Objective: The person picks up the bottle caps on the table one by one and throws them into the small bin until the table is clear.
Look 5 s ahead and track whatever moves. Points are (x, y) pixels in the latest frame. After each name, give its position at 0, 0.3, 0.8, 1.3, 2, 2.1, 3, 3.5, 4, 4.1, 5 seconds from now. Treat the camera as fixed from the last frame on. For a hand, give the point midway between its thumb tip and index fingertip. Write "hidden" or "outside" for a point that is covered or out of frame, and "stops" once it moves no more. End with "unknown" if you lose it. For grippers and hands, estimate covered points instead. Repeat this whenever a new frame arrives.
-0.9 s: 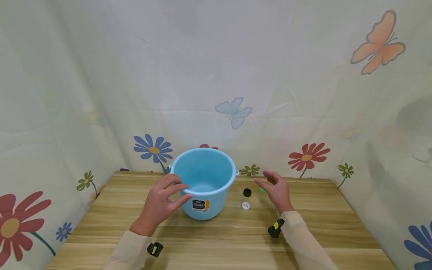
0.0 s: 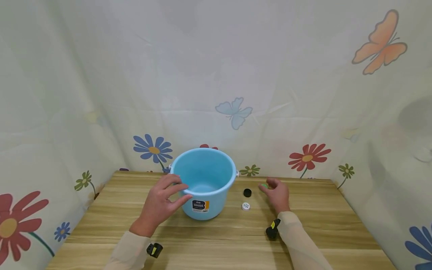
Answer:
green bottle cap: (265, 187) (264, 186) (264, 186) (263, 187) (263, 187) (263, 187) (264, 188) (263, 190) (263, 188) (263, 186) (260, 178)

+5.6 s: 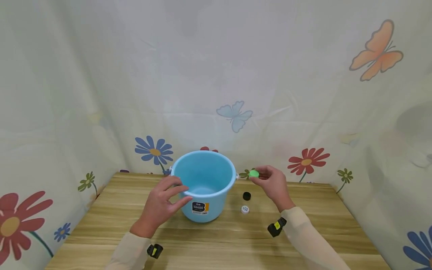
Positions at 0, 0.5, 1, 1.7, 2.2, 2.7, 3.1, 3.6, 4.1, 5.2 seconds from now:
green bottle cap: (254, 174) (248, 169) (238, 166) (226, 166) (225, 166) (226, 166) (221, 184) hidden hidden hidden
right hand: (247, 173) (242, 169) (232, 165) (220, 165) (219, 165) (220, 165) (218, 163) (220, 162) (222, 164) (232, 171)

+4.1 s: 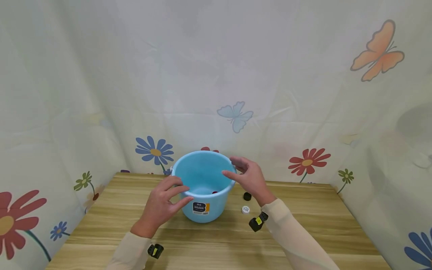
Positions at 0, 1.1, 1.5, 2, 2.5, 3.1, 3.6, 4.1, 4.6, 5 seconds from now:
right hand: (223, 164) (232, 172) (235, 176) (237, 185) (239, 191) (240, 197) (241, 203) (240, 206) stops

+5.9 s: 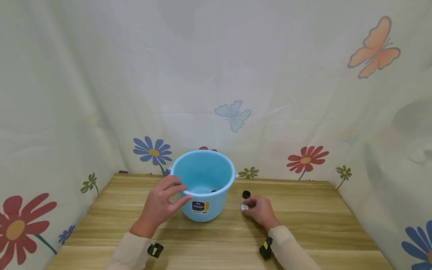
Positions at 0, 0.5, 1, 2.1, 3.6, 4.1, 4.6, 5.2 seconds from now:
white bottle cap: (244, 207) (245, 208) (249, 205) (246, 183) (227, 167) (224, 166) (223, 166) (220, 167)
right hand: (238, 205) (238, 206) (242, 204) (239, 182) (220, 166) (217, 166) stops

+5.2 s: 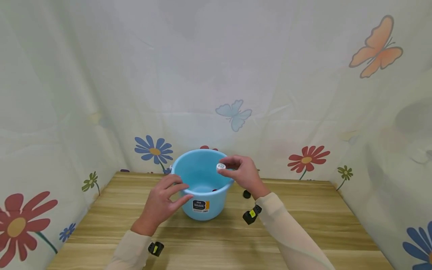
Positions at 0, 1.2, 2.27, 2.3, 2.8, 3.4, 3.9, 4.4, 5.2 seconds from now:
right hand: (215, 165) (227, 164) (242, 169) (243, 170) (241, 177) (242, 185) (241, 190) stops

